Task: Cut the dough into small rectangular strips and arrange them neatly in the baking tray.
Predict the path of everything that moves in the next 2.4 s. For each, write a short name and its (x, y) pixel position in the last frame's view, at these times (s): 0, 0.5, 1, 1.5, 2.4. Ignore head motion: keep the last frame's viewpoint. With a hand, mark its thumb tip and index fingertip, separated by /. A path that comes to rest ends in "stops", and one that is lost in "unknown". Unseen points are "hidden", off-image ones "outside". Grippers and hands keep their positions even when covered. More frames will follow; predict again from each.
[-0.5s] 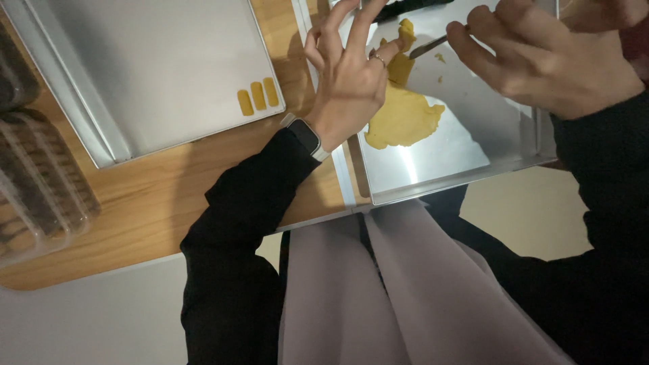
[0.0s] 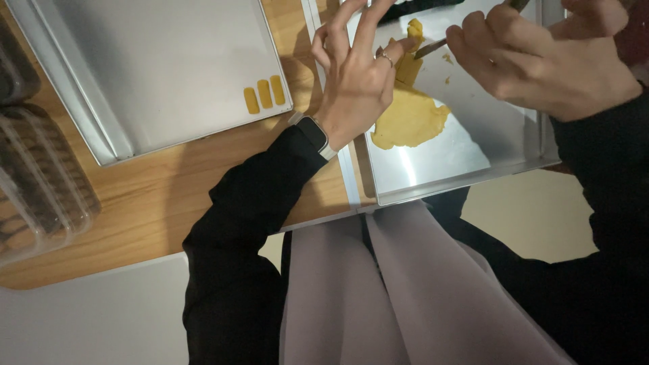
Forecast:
small metal knife: (440, 45) (483, 24) (468, 35) (469, 40) (469, 40)
left hand: (376, 51)/(410, 47) (397, 61)/(423, 68) (380, 57)/(425, 54) stops
right hand: (490, 17)/(491, 29) (521, 12)/(512, 12) (504, 15)/(495, 20) (503, 25)/(489, 28) (510, 19)/(494, 26)

